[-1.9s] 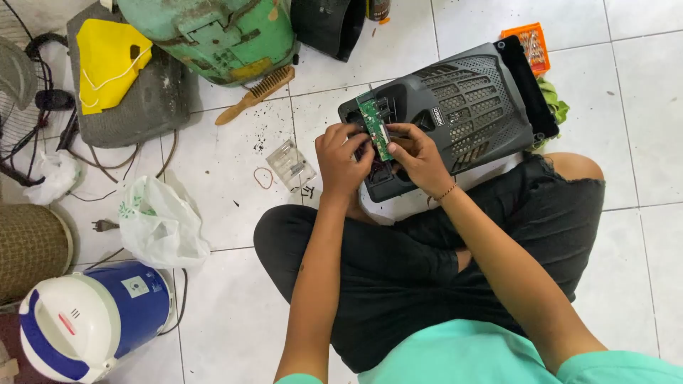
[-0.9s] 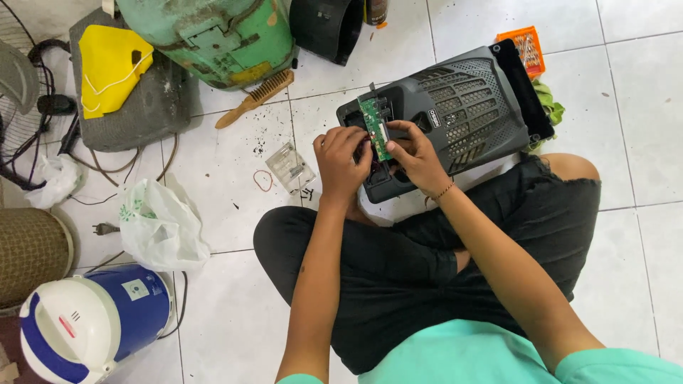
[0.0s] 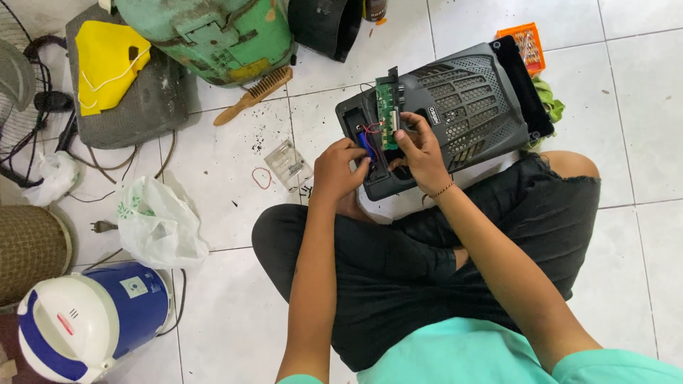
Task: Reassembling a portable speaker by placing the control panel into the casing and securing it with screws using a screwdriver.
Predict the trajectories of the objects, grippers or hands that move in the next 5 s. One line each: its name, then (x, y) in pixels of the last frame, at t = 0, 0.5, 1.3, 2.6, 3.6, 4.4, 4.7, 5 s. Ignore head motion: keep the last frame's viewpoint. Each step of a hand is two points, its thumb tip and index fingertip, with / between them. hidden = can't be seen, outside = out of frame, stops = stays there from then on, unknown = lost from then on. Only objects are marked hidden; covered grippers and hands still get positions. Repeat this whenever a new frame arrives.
speaker control panel with green circuit board: (388, 111) (390, 112) (388, 123) (379, 130) (373, 128) (368, 133) stops
right hand: (398, 129)/(398, 116) (401, 130)/(401, 117) (400, 134)/(400, 123) (390, 139)/(389, 129) (388, 143)/(386, 129) (387, 147)/(385, 131) stops

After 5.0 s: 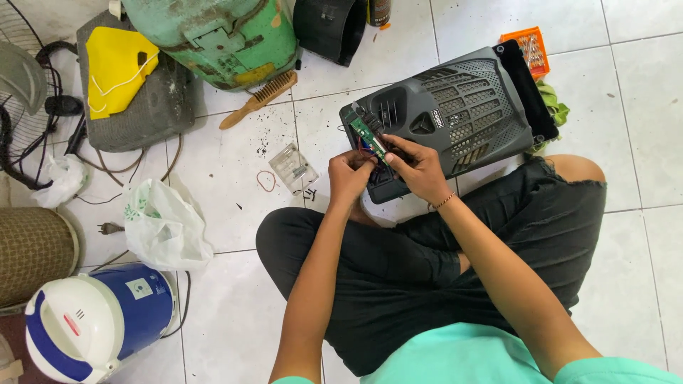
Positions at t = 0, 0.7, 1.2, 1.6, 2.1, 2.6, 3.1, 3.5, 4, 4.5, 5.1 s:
left hand: (373, 163)/(372, 161) (371, 161)/(372, 160) (369, 159)/(373, 163) (370, 158)/(373, 163) (372, 156)/(373, 157) (372, 157)/(374, 155) (370, 158)/(373, 160) (371, 160)/(373, 163) (372, 158)/(374, 163) (382, 176)/(372, 177) (359, 157)/(365, 157)

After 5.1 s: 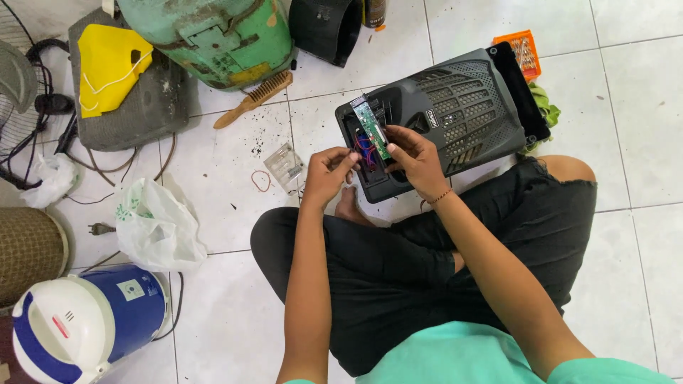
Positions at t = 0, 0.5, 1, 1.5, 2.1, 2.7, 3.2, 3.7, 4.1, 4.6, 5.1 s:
left hand: (353, 156)/(359, 157) (353, 156)/(354, 154) (377, 170)/(381, 161) (369, 163)/(373, 161) (366, 161)/(372, 158) (372, 167)/(375, 164) (373, 164)/(379, 164) (373, 165)/(378, 164) (370, 162)/(375, 159) (376, 163)/(379, 161) (373, 167)/(380, 163)

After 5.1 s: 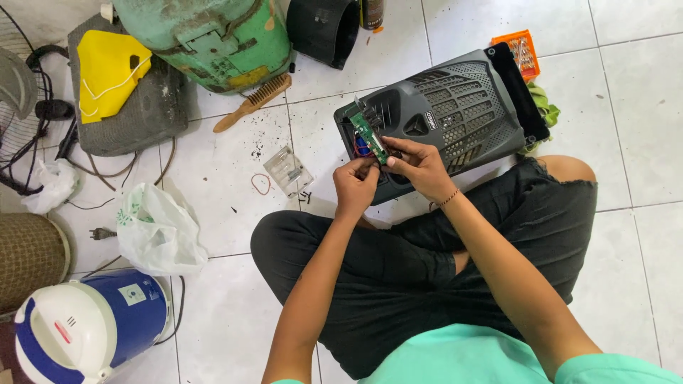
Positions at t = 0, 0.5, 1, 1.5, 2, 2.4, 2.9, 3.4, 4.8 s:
left hand: (372, 168)/(379, 164) (370, 164)/(376, 161) (370, 165)/(378, 162) (369, 163)/(377, 165) (372, 185)/(365, 171) (379, 167)/(365, 174) (352, 131)/(359, 111) (353, 163)/(356, 159) (356, 158)/(358, 154)
right hand: (387, 159)/(386, 138) (387, 156)/(386, 133) (385, 158)/(382, 137) (380, 164)/(380, 142) (390, 154)/(396, 140) (376, 160)/(389, 144) (384, 172)/(393, 151) (391, 164)/(398, 147) (373, 163)/(388, 148)

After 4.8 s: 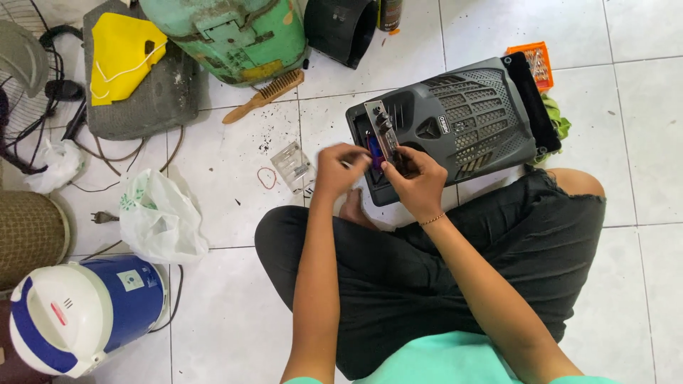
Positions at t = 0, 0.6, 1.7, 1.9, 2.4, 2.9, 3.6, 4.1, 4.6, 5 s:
speaker control panel with green circuit board: (383, 134) (379, 140) (374, 141) (373, 141) (373, 142) (374, 141) (375, 142) (370, 145) stops
left hand: (365, 157)/(367, 153) (369, 181)/(360, 168) (365, 149)/(362, 143) (364, 149)/(362, 144) (363, 152)/(362, 144) (367, 151)/(367, 146) (370, 171)/(354, 167) (359, 164)/(358, 163) (367, 157)/(344, 114) (370, 164)/(360, 122)
right hand: (382, 163)/(399, 149) (376, 167)/(393, 151) (375, 186)/(392, 152) (379, 184)/(391, 150) (380, 183)/(391, 151) (377, 183)/(387, 152) (379, 184)/(382, 159) (376, 185)/(377, 163) stops

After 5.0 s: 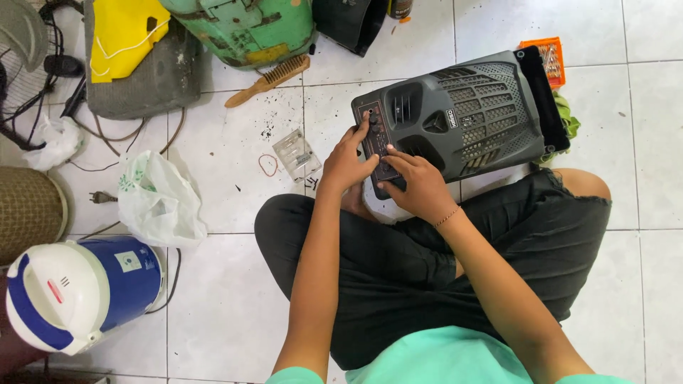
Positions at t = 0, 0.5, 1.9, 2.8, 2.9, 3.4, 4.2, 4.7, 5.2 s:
speaker control panel with green circuit board: (376, 141) (373, 139) (359, 136) (369, 143) stops
small clear plastic screw box: (297, 156) (297, 156) (297, 156) (290, 151) (289, 151) (310, 154) stops
left hand: (375, 157)/(367, 113) (371, 151)/(367, 107) (357, 141)/(345, 129) (279, 167)/(279, 163) (274, 166)/(272, 162) (295, 171)/(295, 169) (325, 173)/(320, 169) (323, 176)/(324, 173) (287, 155)/(289, 160)
right hand: (383, 184)/(383, 159) (383, 171)/(381, 148) (409, 214)/(424, 220) (415, 212)/(422, 220) (415, 212)/(422, 220) (416, 211)/(422, 219) (415, 212)/(422, 218) stops

